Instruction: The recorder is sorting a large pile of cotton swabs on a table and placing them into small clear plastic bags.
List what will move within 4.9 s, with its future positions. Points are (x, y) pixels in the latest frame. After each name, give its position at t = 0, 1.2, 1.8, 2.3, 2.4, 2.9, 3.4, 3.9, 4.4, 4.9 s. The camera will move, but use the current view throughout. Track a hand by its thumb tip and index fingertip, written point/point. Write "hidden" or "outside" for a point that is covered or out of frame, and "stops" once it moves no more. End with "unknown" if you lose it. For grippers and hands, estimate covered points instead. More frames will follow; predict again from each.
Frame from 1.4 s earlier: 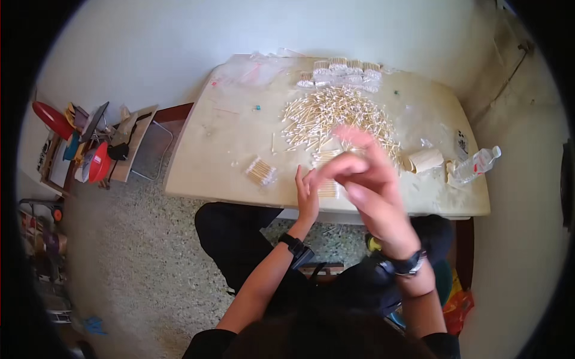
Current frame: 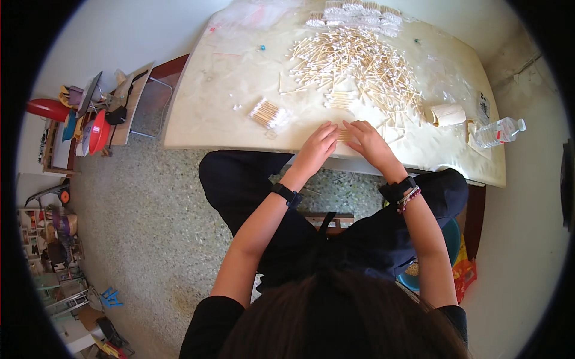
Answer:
small bundle of cotton swabs: (341, 135) (341, 138) (338, 138) (340, 136) (338, 136) (337, 154) (338, 167) stops
left hand: (335, 143)/(340, 129) (331, 145)/(343, 134) (330, 146)/(343, 136) (332, 143)/(344, 134) (331, 143)/(342, 133) (333, 141)/(329, 143) (341, 146)/(332, 158) (341, 153)/(343, 153) (339, 150)/(338, 151) (335, 152)/(333, 152)
right hand: (350, 143)/(346, 124) (350, 141)/(349, 136) (350, 141)/(350, 136) (347, 139)/(352, 138) (343, 138)/(350, 137) (340, 141)/(349, 163) (344, 149)/(351, 175) (342, 153)/(354, 174) (343, 149)/(339, 167) (339, 151)/(341, 171)

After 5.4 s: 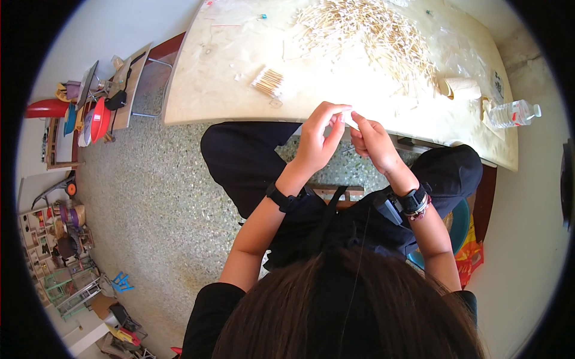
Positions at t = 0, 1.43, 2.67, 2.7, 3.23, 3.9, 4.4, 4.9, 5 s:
small bundle of cotton swabs: (351, 121) (349, 131) (338, 144) (339, 143) (367, 123) (363, 123) (360, 117) stops
clear plastic bag of cotton swabs: (269, 82) (269, 82) (268, 80) (271, 81) (333, 108) (341, 112) stops
left hand: (341, 119)/(349, 112) (341, 120)/(338, 124) (289, 96)/(287, 81) (290, 95)/(288, 81) (357, 127)/(360, 108) (342, 119)/(345, 113) (346, 120)/(347, 111) (349, 125)/(352, 114) (348, 123)/(352, 110)
right hand: (355, 113)/(361, 137) (354, 122)/(357, 145) (342, 136)/(351, 156) (342, 135)/(350, 155) (367, 116)/(367, 132) (367, 116)/(368, 131) (363, 112)/(368, 125) (360, 110)/(366, 108) (358, 108)/(364, 106)

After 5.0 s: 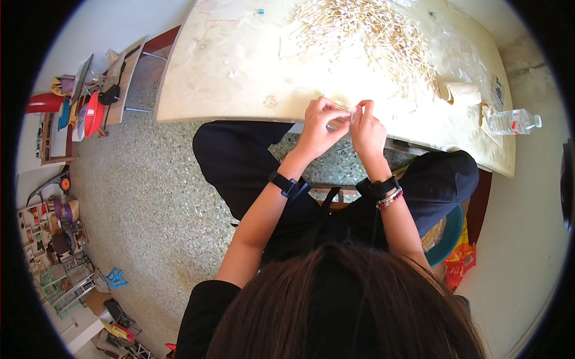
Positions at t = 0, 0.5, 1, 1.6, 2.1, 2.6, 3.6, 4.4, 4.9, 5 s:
clear plastic bag of cotton swabs: (338, 109) (336, 109) (339, 113) (341, 115) (337, 111) (336, 113) (333, 112) (336, 113) (341, 122) (348, 125)
left hand: (345, 125)/(349, 112) (341, 110)/(331, 85) (342, 110)/(333, 86) (342, 112)/(340, 95) (340, 110)/(324, 80) (340, 110)/(319, 79) (338, 109)/(322, 81) (338, 111)/(333, 90) (340, 111)/(334, 92) (347, 110)/(342, 90)
right hand: (355, 109)/(362, 107) (350, 107)/(358, 98) (357, 125)/(360, 131) (360, 118)/(363, 124) (351, 114)/(355, 122) (352, 121)/(353, 130) (347, 117)/(347, 126) (345, 121)/(346, 129) (361, 130)/(362, 139) (373, 130)/(367, 140)

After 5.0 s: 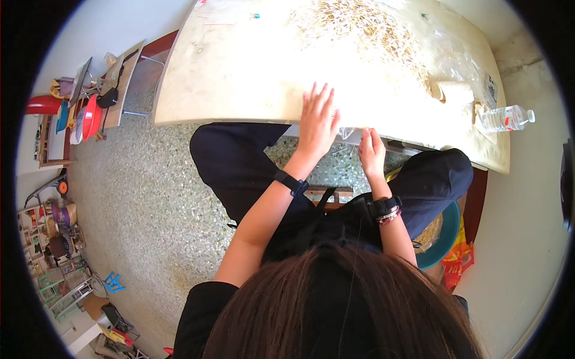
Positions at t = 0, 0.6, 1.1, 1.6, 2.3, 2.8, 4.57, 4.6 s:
clear plastic bag of cotton swabs: (340, 125) (317, 107) (316, 107) (330, 123) (341, 117) (285, 100) (261, 90) (261, 90)
left hand: (339, 111)/(334, 91) (344, 117)/(357, 94) (344, 110)/(350, 84) (333, 132)/(335, 103) (348, 123)/(350, 113) (302, 113)/(314, 87) (334, 96)/(336, 73) (334, 96)/(336, 73)
right hand: (365, 130)/(360, 141) (364, 133)/(359, 142) (362, 131)/(355, 140) (343, 129)/(341, 134) (383, 118)/(370, 120) (367, 125)/(360, 124) (336, 94)/(341, 70) (336, 93)/(341, 70)

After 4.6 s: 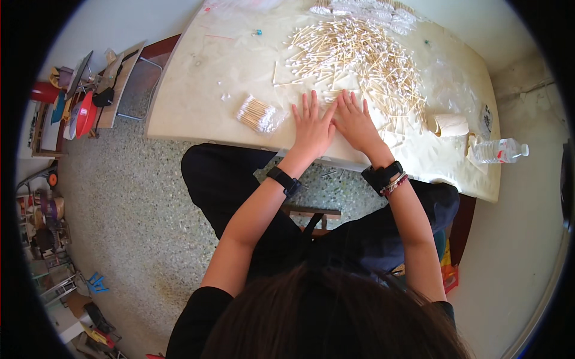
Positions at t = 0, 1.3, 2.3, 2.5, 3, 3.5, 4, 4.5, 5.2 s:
row of aligned cotton swabs: (331, 104) (333, 113) (335, 121) (336, 123) (338, 121) (337, 119) (342, 113) (342, 120) (343, 124)
left hand: (332, 124)/(336, 101) (332, 134)/(332, 108) (338, 140)/(332, 117) (337, 139)/(331, 116) (339, 139)/(334, 116) (336, 134)/(328, 110) (350, 129)/(338, 104) (356, 138)/(336, 97) (354, 144)/(333, 105)
right hand: (334, 121)/(340, 97) (347, 111)/(342, 105) (343, 96)/(339, 82) (346, 88)/(337, 78) (348, 85)/(349, 86) (337, 100)/(334, 96) (355, 102)/(345, 91) (345, 117)/(345, 96) (344, 123)/(341, 104)

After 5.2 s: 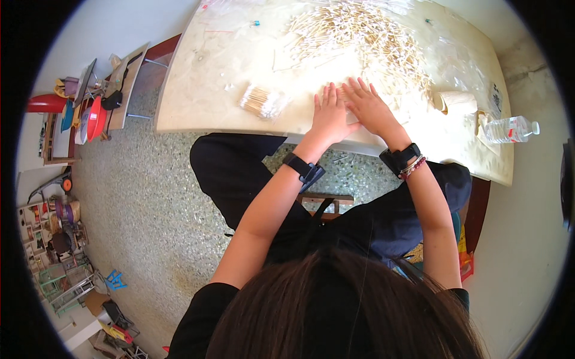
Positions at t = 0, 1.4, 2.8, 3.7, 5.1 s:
row of aligned cotton swabs: (348, 106) (335, 110) (338, 113) (340, 113) (341, 116)
left hand: (360, 126)/(336, 87) (317, 90)/(323, 80) unknown
right hand: (348, 105)/(344, 86) (350, 99)/(349, 87) (344, 138)/(342, 112) (348, 132)/(347, 109) (376, 86)/(372, 75)

